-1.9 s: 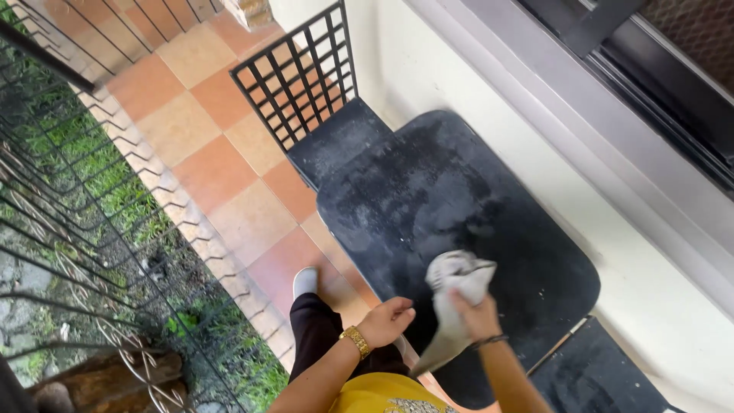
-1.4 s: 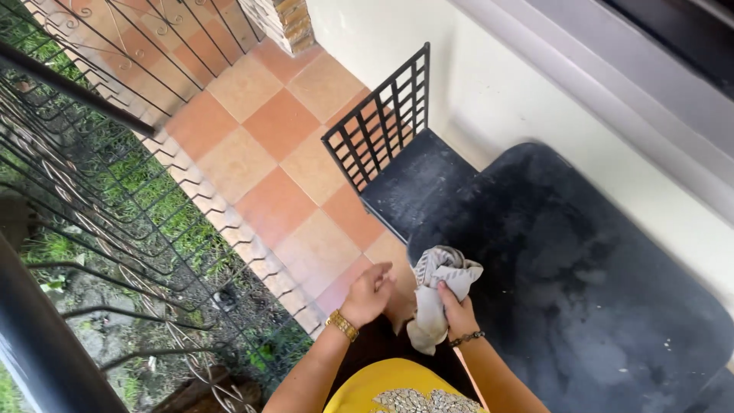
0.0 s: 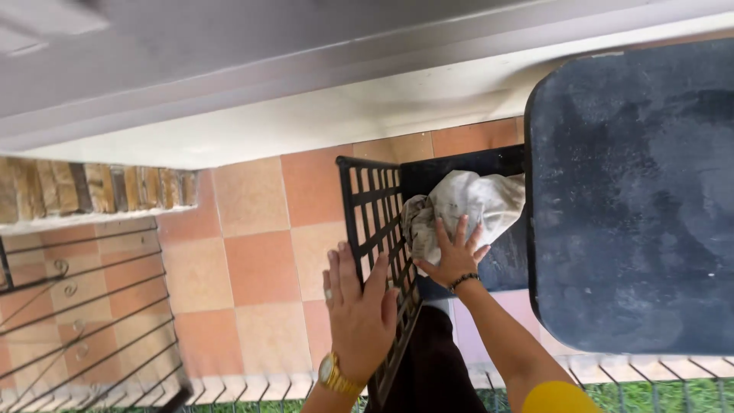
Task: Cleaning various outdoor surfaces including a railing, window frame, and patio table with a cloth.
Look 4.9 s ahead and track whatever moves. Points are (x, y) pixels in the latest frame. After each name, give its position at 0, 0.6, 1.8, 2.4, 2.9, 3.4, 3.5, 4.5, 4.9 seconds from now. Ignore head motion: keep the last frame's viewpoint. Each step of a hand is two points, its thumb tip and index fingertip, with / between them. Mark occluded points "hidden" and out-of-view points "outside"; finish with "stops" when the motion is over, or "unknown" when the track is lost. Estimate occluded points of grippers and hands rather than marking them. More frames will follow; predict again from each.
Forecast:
gray cleaning cloth: (464, 212) (486, 248) (460, 283) (324, 312) (163, 256) outside outside outside outside
left hand: (394, 289)/(384, 253) (399, 270)/(390, 239) (405, 268)/(386, 233) (284, 351)/(282, 314) (129, 247)/(159, 218) (138, 147)/(136, 110) (150, 146)/(155, 116) (84, 100)/(104, 76) outside
right hand: (417, 261)/(438, 219) (449, 250)/(480, 231) (478, 285)/(467, 274) (356, 299)/(362, 256) (202, 291)/(198, 219) (259, 9)/outside outside outside outside/(36, 50)

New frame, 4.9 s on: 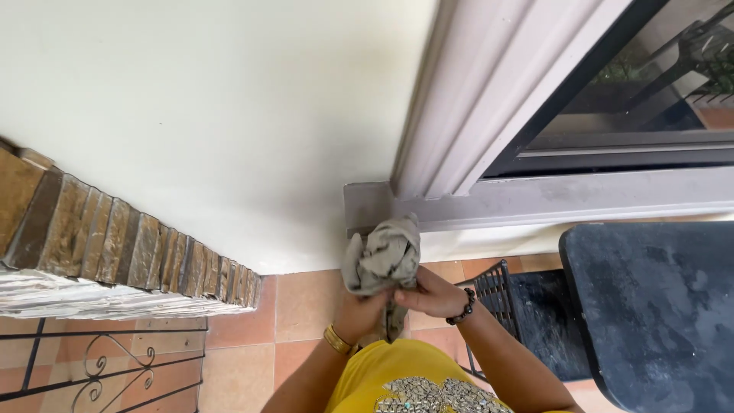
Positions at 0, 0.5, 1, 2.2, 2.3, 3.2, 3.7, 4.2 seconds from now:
gray cleaning cloth: (384, 262) (442, 2) (414, 215) (419, 240) (444, 222) outside outside hidden
left hand: (392, 285)/(377, 254) (632, 10)/outside (428, 244)/(421, 231) (384, 261)/(372, 248) (468, 256)/(464, 263) outside outside unknown
right hand: (399, 299)/(384, 269) (441, 311)/(436, 281) (453, 322)/(446, 300) (468, 254)/(471, 212) (513, 283)/(467, 217) (475, 225)/(475, 209) (463, 222)/(459, 210) (476, 207)/(471, 195)

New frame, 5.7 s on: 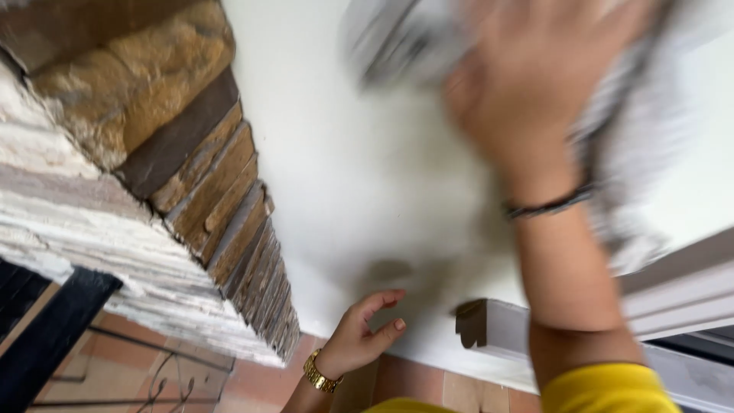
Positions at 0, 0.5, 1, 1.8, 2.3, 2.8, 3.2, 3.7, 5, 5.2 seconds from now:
gray cleaning cloth: (573, 98) (484, 269) (485, 268) (487, 266) (423, 322) (364, 293) (449, 336) (372, 308) (318, 410) (280, 392)
left hand: (401, 327)/(403, 297) (402, 366)/(396, 344) outside outside outside outside outside outside (316, 403)/(317, 391) (272, 382)/(271, 367)
right hand: (519, 36)/(517, 25) (486, 274)/(479, 251) unknown

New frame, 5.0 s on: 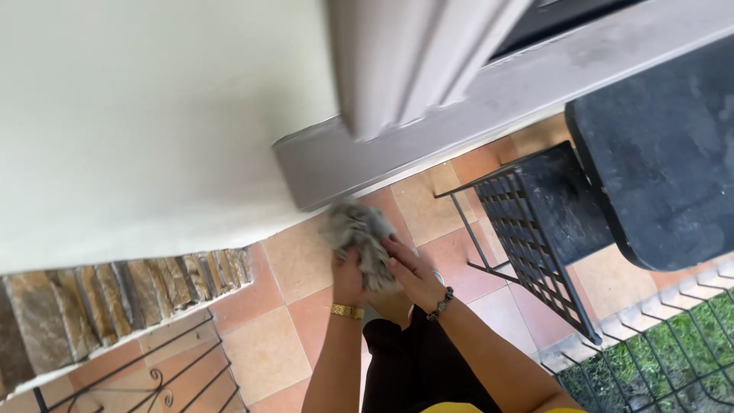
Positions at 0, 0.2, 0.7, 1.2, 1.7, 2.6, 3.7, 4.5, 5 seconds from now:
gray cleaning cloth: (360, 239) (313, 247) (359, 284) (398, 363) (484, 326) (403, 167) (444, 137) (589, 130) outside
left hand: (353, 236)/(346, 228) (298, 242)/(287, 231) (342, 292)/(348, 291) outside/(410, 412) (506, 389)/(502, 341) (429, 216)/(417, 193) (454, 192)/(433, 164) (591, 143)/(587, 137) outside
right hand: (386, 258)/(382, 235) (405, 302)/(400, 274) (428, 374)/(423, 349) (417, 408)/(430, 348) (507, 344)/(486, 314) outside/(561, 394) outside outside outside

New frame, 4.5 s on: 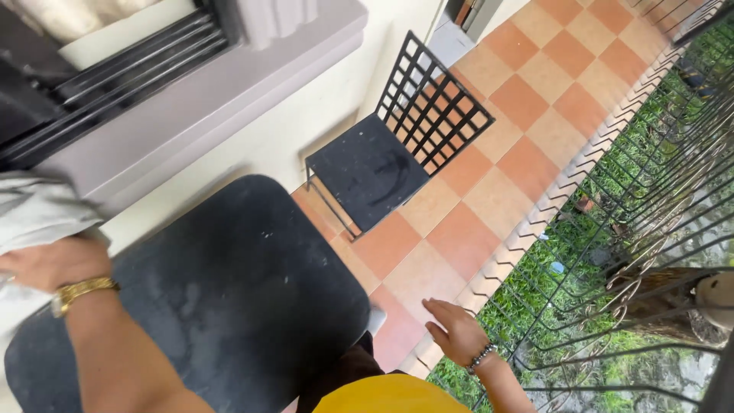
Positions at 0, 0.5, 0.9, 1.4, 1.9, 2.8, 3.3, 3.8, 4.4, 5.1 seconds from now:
gray cleaning cloth: (40, 224) (264, 191) (415, 160) (447, 107) (467, 90) (493, 104) (502, 97) (502, 105) (459, 142) (445, 144)
black metal lattice-back chair: (390, 155) (390, 155) (390, 155) (374, 142) (407, 120) (441, 111) (462, 101) (464, 88) (424, 115) (410, 78)
left hand: (65, 226)/(49, 227) (291, 198)/(285, 189) (411, 156)/(411, 156) (469, 100)/(456, 110) (493, 86)/(471, 99) (489, 98)/(498, 106) (514, 90)/(512, 98) (515, 100)/(514, 107) (473, 139)/(468, 144) (470, 129)/(456, 144)
right hand: (428, 323)/(424, 301) (509, 238)/(497, 221) (542, 157)/(528, 143) (529, 79)/(510, 70) (490, 49)/(465, 45) (464, 48)/(453, 53) (484, 37)/(477, 38) (482, 45)/(475, 42) (447, 82)/(442, 77) (438, 53)/(417, 60)

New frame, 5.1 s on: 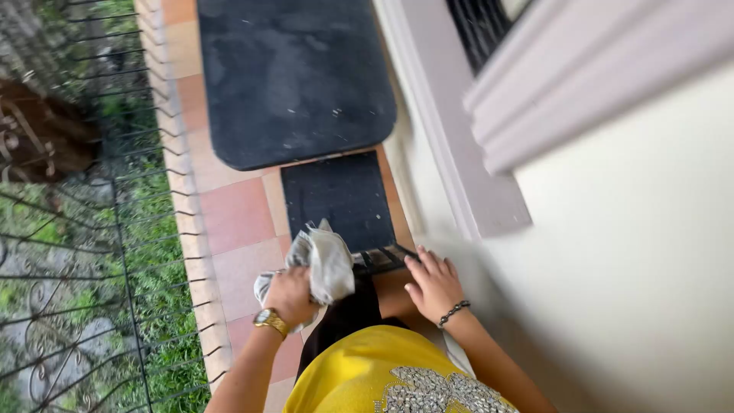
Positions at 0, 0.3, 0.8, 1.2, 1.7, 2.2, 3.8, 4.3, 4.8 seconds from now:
gray cleaning cloth: (315, 266) (400, 201) outside (524, 105) (565, 180) hidden outside outside outside
left hand: (322, 298)/(312, 277) (414, 228)/(417, 228) (614, 73)/(604, 67) (545, 111)/(538, 105) (545, 211)/(578, 195) (472, 223)/(487, 202) (569, 134)/(577, 108) (549, 140)/(560, 113) (555, 137)/(583, 97)
right hand: (410, 287)/(410, 260) (508, 339)/(523, 315) outside (574, 377)/(588, 362) (588, 184)/(626, 171) unknown

